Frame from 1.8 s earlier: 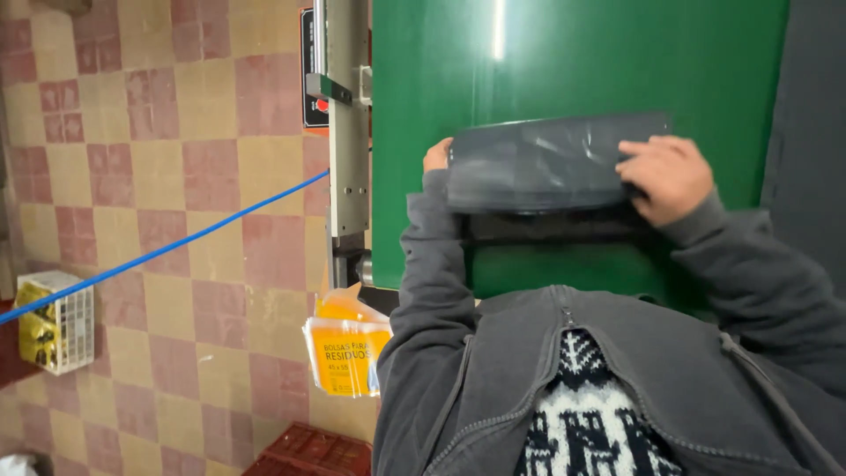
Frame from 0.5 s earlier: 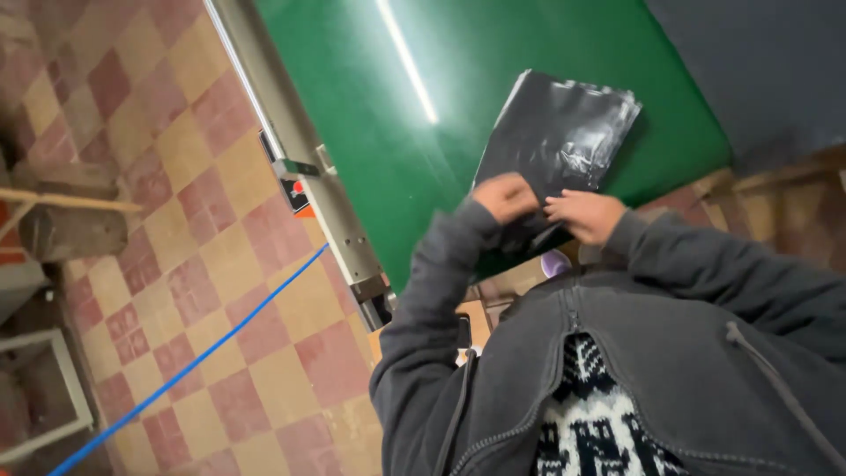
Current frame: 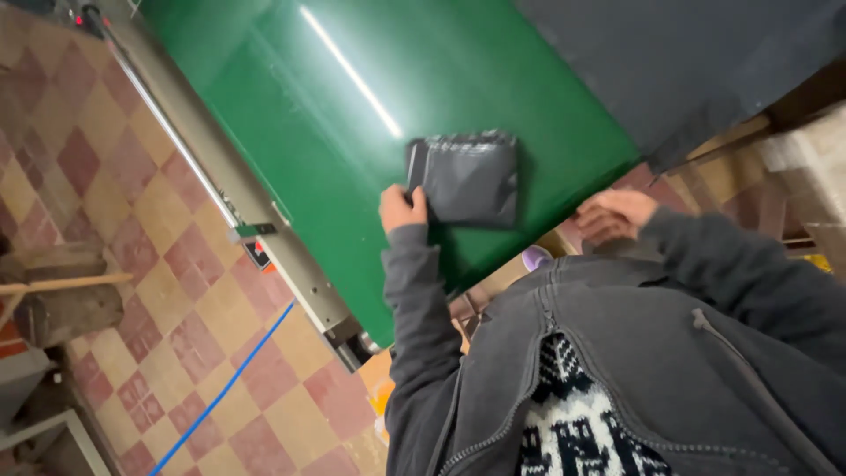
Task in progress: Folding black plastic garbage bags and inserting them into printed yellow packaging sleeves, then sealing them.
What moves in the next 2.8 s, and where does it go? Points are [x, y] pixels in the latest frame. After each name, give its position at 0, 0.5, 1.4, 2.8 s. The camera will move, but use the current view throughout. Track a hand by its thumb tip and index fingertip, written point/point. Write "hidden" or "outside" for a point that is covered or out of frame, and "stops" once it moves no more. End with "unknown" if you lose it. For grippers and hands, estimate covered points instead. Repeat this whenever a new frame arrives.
stack of black garbage bags: [687, 66] [661, 18] outside outside
left hand: [428, 183]/[414, 188] [673, 125]/[710, 88] [529, 8]/[526, 36] [536, 16]/[518, 25]
right hand: [604, 189]/[583, 199] [782, 65]/[775, 52] outside outside

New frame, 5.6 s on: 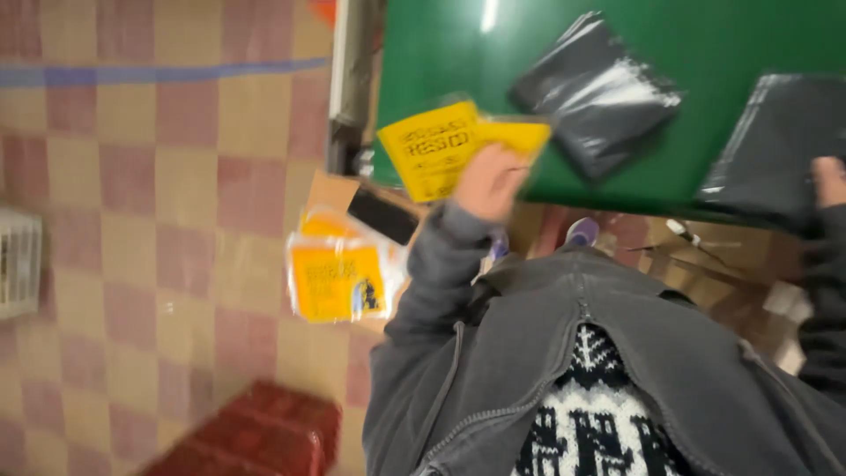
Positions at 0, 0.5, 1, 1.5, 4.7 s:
stack of black garbage bags: [596, 97] [596, 97] [596, 97] [596, 97] [620, 131]
stack of black garbage bags: hidden [817, 248] [743, 215] [724, 211] hidden
yellow printed packaging sleeve: [452, 149] [784, 63] [814, 55] [783, 41] hidden
yellow printed packaging sleeve: [338, 280] [338, 280] [338, 280] [338, 280] [344, 226]
left hand: [520, 175]/[518, 167] [763, 147]/[766, 126] [815, 143]/[816, 124] [822, 120]/[823, 105] [374, 218]/[373, 215]

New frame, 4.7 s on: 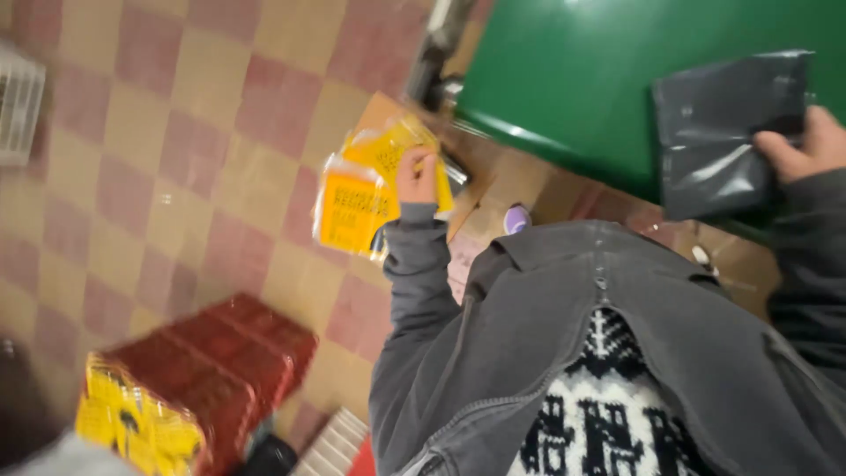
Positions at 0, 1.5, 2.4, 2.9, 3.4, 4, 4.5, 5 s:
stack of black garbage bags: [730, 135] [709, 177] [774, 181] hidden hidden hidden hidden hidden
yellow printed packaging sleeve: [399, 159] outside outside outside outside outside outside outside
left hand: [433, 159]/[432, 155] [747, 121]/[743, 98] [734, 144]/[735, 133] outside outside outside outside outside
right hand: [760, 138]/[781, 130] [775, 129]/[786, 114] outside outside outside outside outside outside

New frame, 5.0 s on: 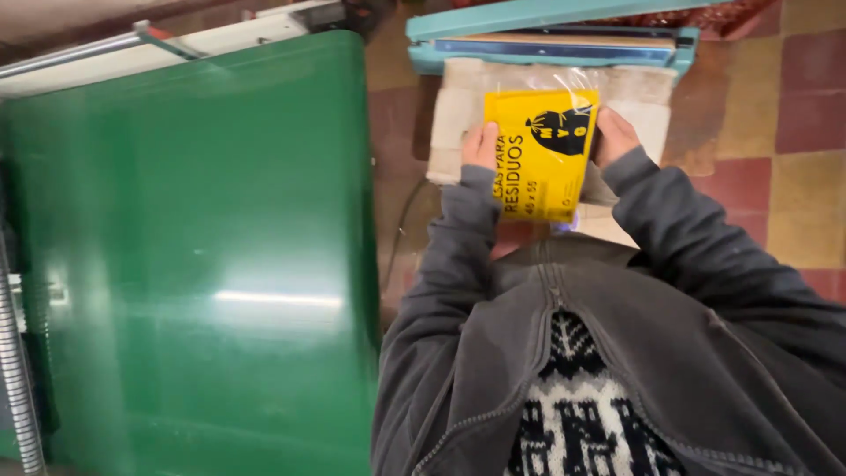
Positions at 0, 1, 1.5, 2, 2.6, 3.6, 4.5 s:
yellow printed packaging sleeve: hidden [577, 199] [579, 189] [585, 152] [586, 157] [587, 156] [580, 145]
yellow printed packaging sleeve: [539, 153] [486, 159] [496, 144] [497, 126] [490, 116] stops
teal heat sealer lever: [568, 13] [568, 13] [568, 13] [568, 13] outside [555, 38] [539, 53]
left hand: [491, 126]/[500, 124] [462, 94]/[459, 99] [473, 77]/[466, 83] [507, 94]/[483, 68] [598, 172]/[605, 114] [649, 137]/[659, 124] [596, 166]/[574, 106]
right hand: [600, 107]/[581, 110] [638, 160]/[643, 165] [650, 146]/[655, 149] [545, 132]/[564, 93] [625, 25]/outside [634, 55]/[632, 50] [627, 67]/[625, 69]

